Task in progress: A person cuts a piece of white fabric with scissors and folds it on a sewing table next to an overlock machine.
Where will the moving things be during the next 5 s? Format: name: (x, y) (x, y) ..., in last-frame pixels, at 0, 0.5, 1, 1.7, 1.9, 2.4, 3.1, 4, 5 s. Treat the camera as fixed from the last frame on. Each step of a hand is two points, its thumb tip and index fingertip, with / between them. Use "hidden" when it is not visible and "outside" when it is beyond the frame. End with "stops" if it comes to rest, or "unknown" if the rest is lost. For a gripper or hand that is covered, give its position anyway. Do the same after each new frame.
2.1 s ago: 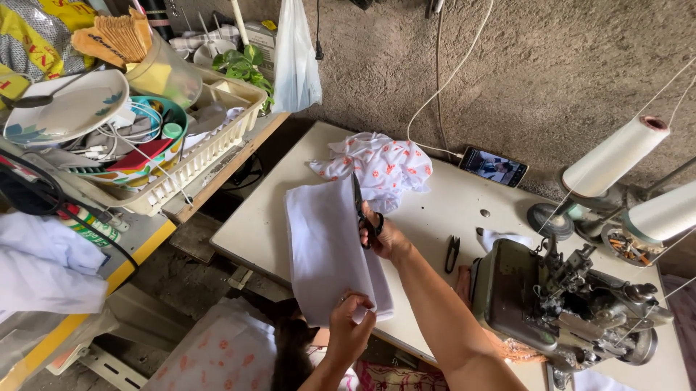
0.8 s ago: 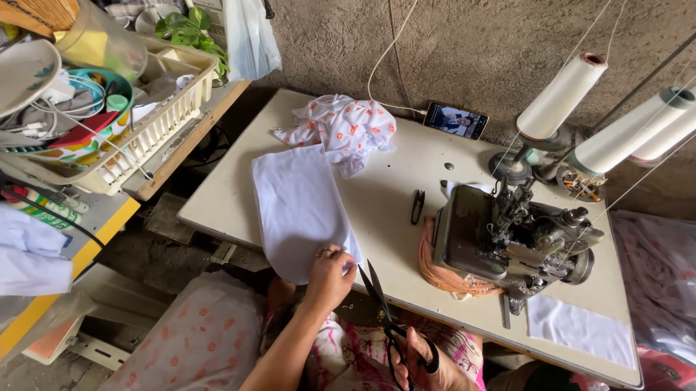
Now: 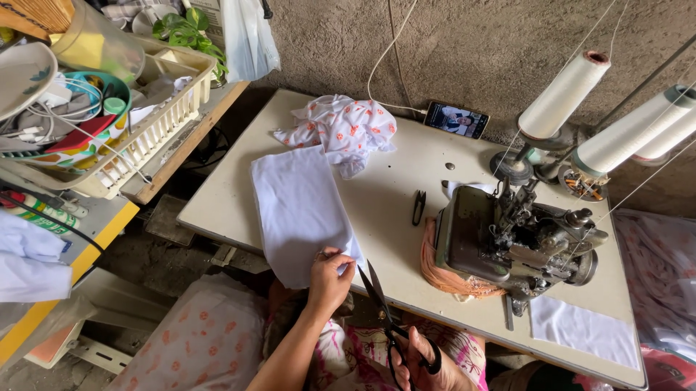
large black scissors: (387, 316) (383, 311) (378, 303) (370, 293) (372, 289) (366, 279) (347, 239) (332, 199) (325, 172)
left hand: (353, 262)/(353, 260) (352, 260)/(352, 260) (351, 259)/(350, 260) (350, 259)/(351, 260) (358, 264)/(350, 255) (345, 260)/(348, 256) (335, 259)/(336, 259) (330, 263)/(331, 264) (333, 264)/(332, 264)
right hand: (411, 327)/(397, 361) (408, 322)/(393, 356) (399, 311)/(381, 344) (386, 298)/(368, 333) (390, 294)/(373, 329) (382, 278)/(370, 313) (361, 237)/(348, 271) (340, 188)/(336, 215) (327, 156)/(329, 191)

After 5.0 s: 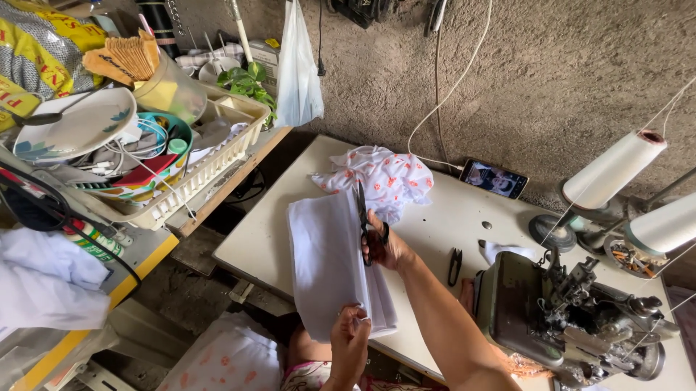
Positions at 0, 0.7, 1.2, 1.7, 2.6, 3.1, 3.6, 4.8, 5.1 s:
large black scissors: (364, 224) (425, 339) outside outside (417, 374) (405, 350) (386, 307) (370, 267) (366, 251)
left hand: (366, 322)/(366, 322) (372, 322)/(383, 318) (360, 310)/(361, 307) (358, 308)/(361, 302) (388, 321)/(391, 320) (383, 324)/(381, 323) (371, 322)/(372, 322) (362, 327)/(358, 327) (362, 326)/(358, 329)
right hand: (369, 209)/(366, 243) (437, 348)/(426, 390) outside outside (422, 384)/outside (416, 351)/(409, 389) (402, 310)/(384, 346) (383, 259)/(371, 295) (373, 242)/(369, 265)

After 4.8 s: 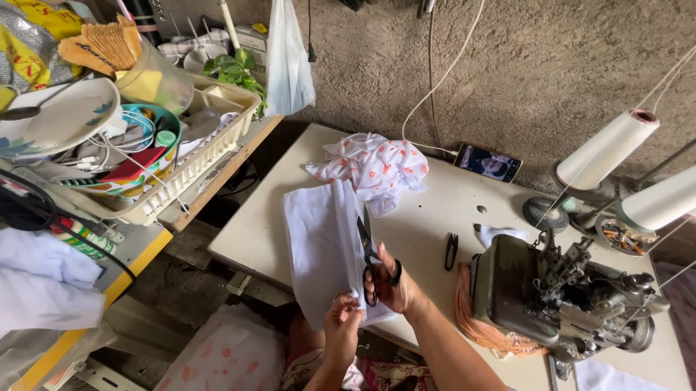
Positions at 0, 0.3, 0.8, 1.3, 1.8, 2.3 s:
large black scissors: (369, 253) (363, 237) (359, 216) (374, 205) (437, 357) (425, 369)
left hand: (362, 312)/(358, 312) (362, 311)/(359, 314) (362, 314)/(348, 321) (357, 295)/(358, 297) (383, 310)/(381, 304) (373, 295)/(372, 296)
right hand: (381, 245)/(370, 280) (370, 229)/(367, 251) (369, 202)/(363, 236) (369, 204)/(377, 229) (439, 367)/outside (429, 385)/outside

